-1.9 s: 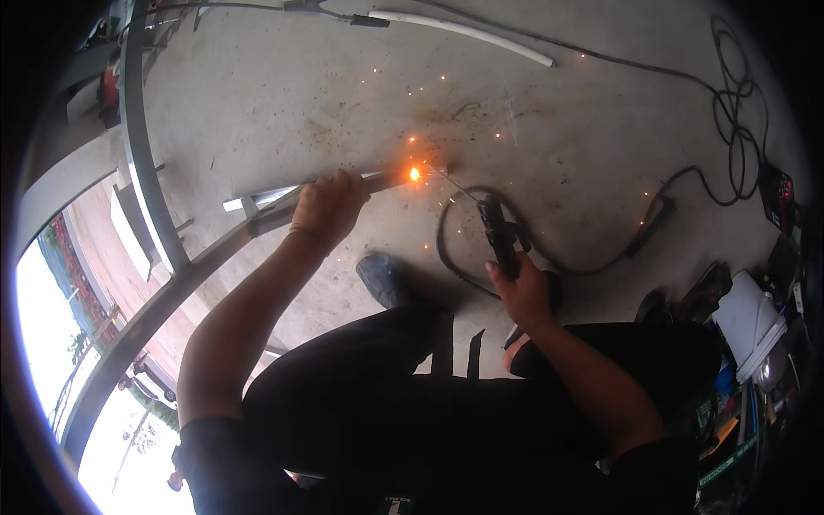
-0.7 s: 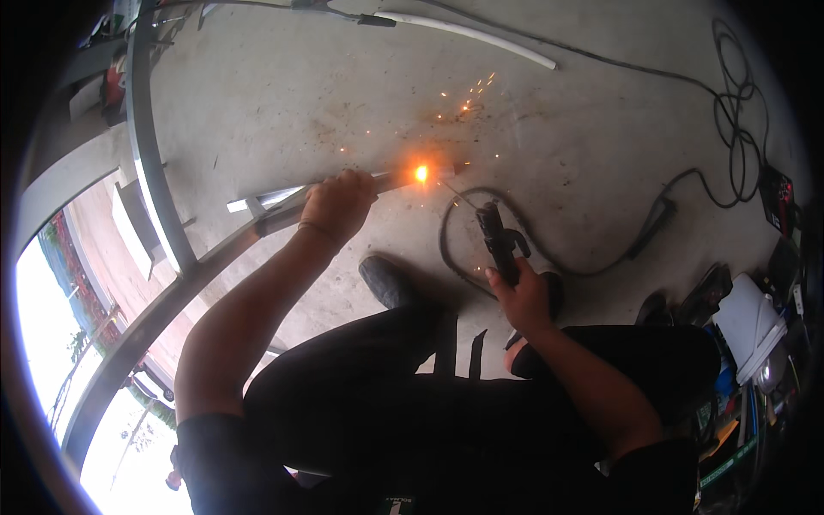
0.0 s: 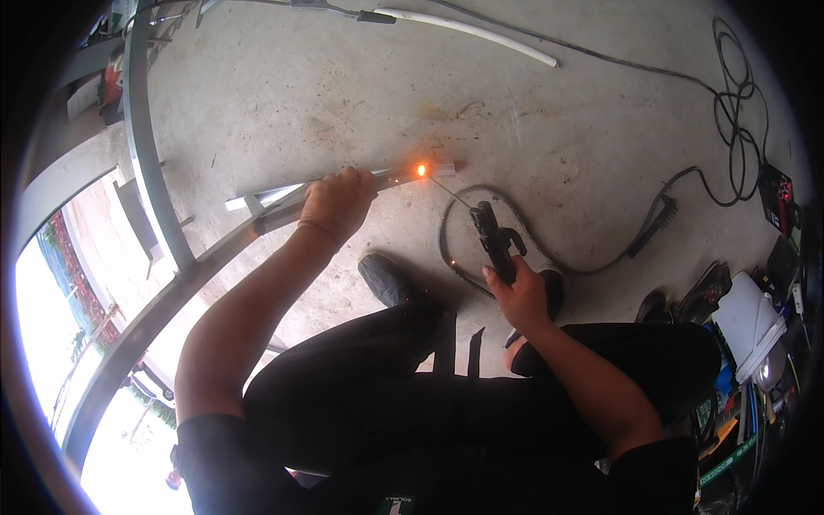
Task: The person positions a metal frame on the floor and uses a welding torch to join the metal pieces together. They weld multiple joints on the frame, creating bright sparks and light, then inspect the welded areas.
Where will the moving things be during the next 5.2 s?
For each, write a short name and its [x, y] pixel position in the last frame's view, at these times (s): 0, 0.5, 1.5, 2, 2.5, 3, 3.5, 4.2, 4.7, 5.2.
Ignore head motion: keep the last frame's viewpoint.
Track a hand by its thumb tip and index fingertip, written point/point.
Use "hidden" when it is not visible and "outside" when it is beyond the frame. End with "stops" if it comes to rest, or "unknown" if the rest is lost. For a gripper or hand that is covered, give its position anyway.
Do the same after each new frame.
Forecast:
black welding electrode holder: [494, 239] [501, 236] [495, 243] [551, 205] [718, 191] [666, 106] [531, 301] [448, 301] [547, 252] [531, 223]
steel tube frame: [191, 277] [190, 277] [191, 277] [190, 275] [189, 278] [198, 265] [198, 265] [198, 265] [198, 265] [248, 250]
left hand: [369, 196]/[355, 177] [369, 198]/[354, 178] [368, 197]/[355, 177] [371, 198]/[356, 181] [356, 201]/[334, 190] [359, 262]/[351, 247] [263, 264]/[248, 247] [265, 241]/[260, 237] [335, 268]/[330, 257] [310, 204]/[313, 188]
right hand: [486, 271]/[500, 273] [490, 268]/[502, 269] [488, 273]/[501, 276] [521, 241]/[529, 250] [680, 239]/[680, 240] [644, 172]/[653, 180] [553, 328]/[578, 303] [465, 326]/[470, 302] [563, 276]/[563, 249] [559, 239]/[553, 216]

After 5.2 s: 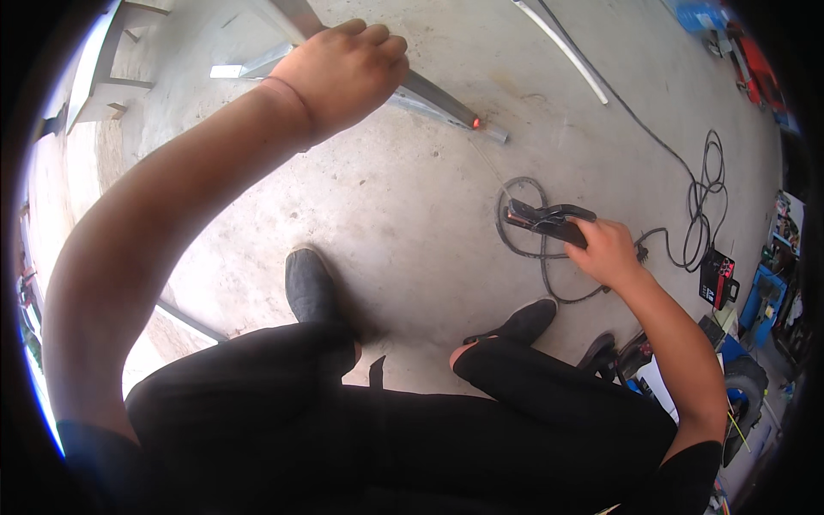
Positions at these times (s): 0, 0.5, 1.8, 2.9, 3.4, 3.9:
black welding electrode holder: [547, 223] [533, 205] [532, 206] [536, 202] [534, 210] [528, 207]
steel tube frame: [303, 36] [317, 28] [320, 27] [318, 25] [320, 24] [306, 29]
left hand: [369, 74]/[390, 59] [379, 69]/[385, 66] [380, 76]/[386, 75] [381, 71]/[389, 66] [385, 73]/[388, 74] [391, 75]/[391, 74]
right hand: [571, 245]/[574, 221] [554, 229]/[559, 207] stops

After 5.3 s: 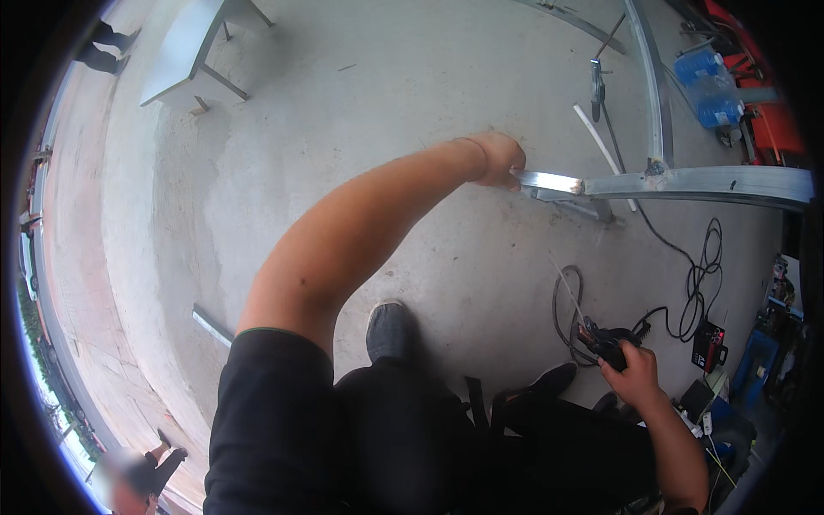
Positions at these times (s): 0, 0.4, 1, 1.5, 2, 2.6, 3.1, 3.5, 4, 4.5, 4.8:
black welding electrode holder: [606, 346] [521, 316] [606, 382] [585, 398] [622, 401] [650, 229] [545, 187] [565, 167] [574, 203] [553, 202] [556, 205]
steel tube frame: [650, 184] [656, 195] [680, 263] [675, 299] [663, 313] [697, 280] [697, 309] [714, 310] [664, 290] stops
left hand: [513, 192]/[515, 177] [517, 192]/[522, 178] [547, 216]/[547, 207] [547, 224]/[543, 211] [543, 224]/[539, 213] [545, 223]/[544, 201] [546, 223]/[552, 209] [546, 218]/[545, 207] [413, 259]/[408, 252] [464, 193]/[485, 227] [515, 223]/[517, 219]
right hand: [600, 364]/[614, 346] [524, 337]/[537, 317] [586, 402]/[602, 388] [571, 420]/[585, 399] [608, 435]/[620, 418] [631, 285]/[630, 274] [555, 216]/[560, 212] [579, 199]/[588, 187] [584, 245]/[586, 221] [558, 240]/[560, 219] [562, 243]/[568, 223]

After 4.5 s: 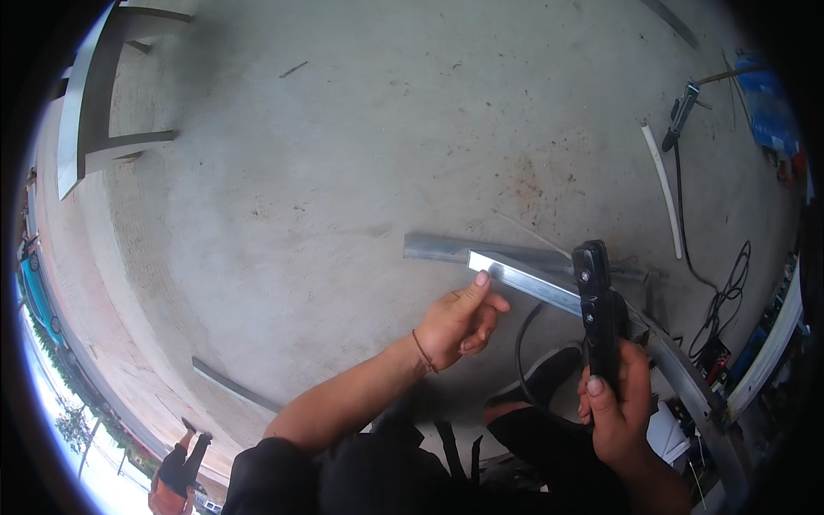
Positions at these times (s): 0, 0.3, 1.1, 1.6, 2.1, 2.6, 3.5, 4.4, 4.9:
black welding electrode holder: [599, 315] [602, 320] [585, 328] [593, 329] [603, 326] [606, 323] [606, 327] [593, 332] [597, 325]
steel tube frame: [682, 380] [682, 380] [687, 386] stops
left hand: [481, 268]/[505, 307] [545, 338]/[548, 320] [536, 335]/[567, 303] stops
right hand: [590, 384]/[601, 338] [593, 396]/[609, 349] [593, 393]/[601, 357] [599, 393]/[609, 361] [605, 394]/[615, 354] [603, 394]/[614, 357] [603, 394]/[614, 356] [593, 397]/[604, 358] [596, 393]/[608, 353]

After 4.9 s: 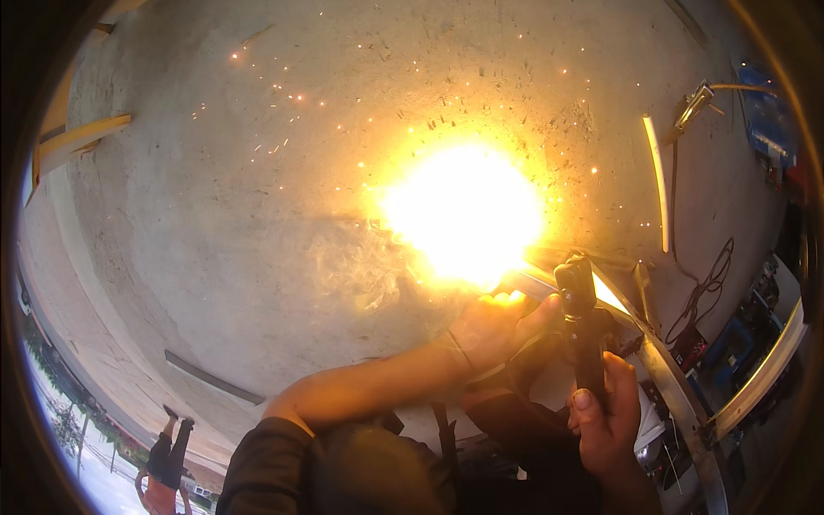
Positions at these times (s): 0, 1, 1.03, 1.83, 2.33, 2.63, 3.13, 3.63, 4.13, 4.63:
black welding electrode holder: [583, 324] [581, 324] [580, 324] [590, 324] [570, 332] [569, 332] [569, 333] [568, 331] [617, 339] [623, 362]
steel tube frame: [672, 384] [669, 385] [669, 385] [668, 386] [666, 393] [665, 392] [665, 394] [665, 394] [663, 410] [668, 416]
left hand: [521, 330]/[553, 293] [519, 325]/[551, 295] [518, 325]/[550, 295] [519, 324]/[549, 296] [519, 326]/[547, 294] [522, 326]/[544, 293] [519, 326]/[548, 294] [515, 323]/[542, 293] [510, 330]/[542, 296] [387, 246]/[381, 232]
right hand: [580, 395]/[594, 354] [584, 390]/[592, 352] [583, 390]/[591, 351] [583, 393]/[596, 349] [568, 399]/[579, 362] [570, 398]/[582, 360] [568, 399]/[579, 361] [570, 396]/[582, 357] [601, 411]/[618, 366] [610, 434]/[629, 383]

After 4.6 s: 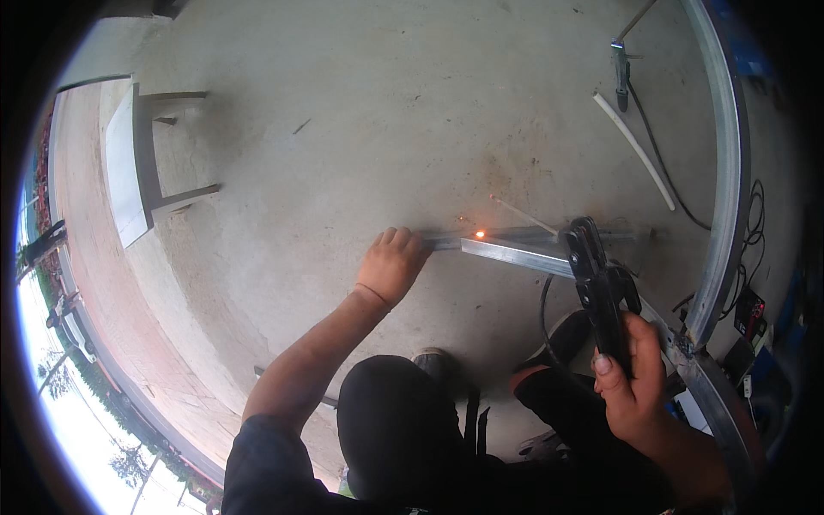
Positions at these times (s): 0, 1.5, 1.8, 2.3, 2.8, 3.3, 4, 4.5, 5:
black welding electrode holder: [599, 294] [439, 349] [440, 349] [434, 353] [441, 348] [440, 352] [440, 344] [419, 354] [524, 413]
steel tube frame: [680, 350] [653, 318] stops
left hand: [424, 252]/[418, 242] [380, 358]/[371, 354] [384, 362]/[374, 357] [384, 367]/[379, 361] [382, 364]/[384, 358] [385, 367]/[385, 359] [383, 361]/[387, 356] [381, 365]/[390, 358] [377, 366]/[386, 361]
right hand: [604, 361]/[615, 314] [406, 372]/[449, 370] [407, 373]/[449, 371] [403, 377]/[446, 369] [406, 373]/[449, 371] [409, 375]/[450, 373] [407, 372]/[447, 367] [405, 386]/[434, 374] [507, 468]/[523, 452]

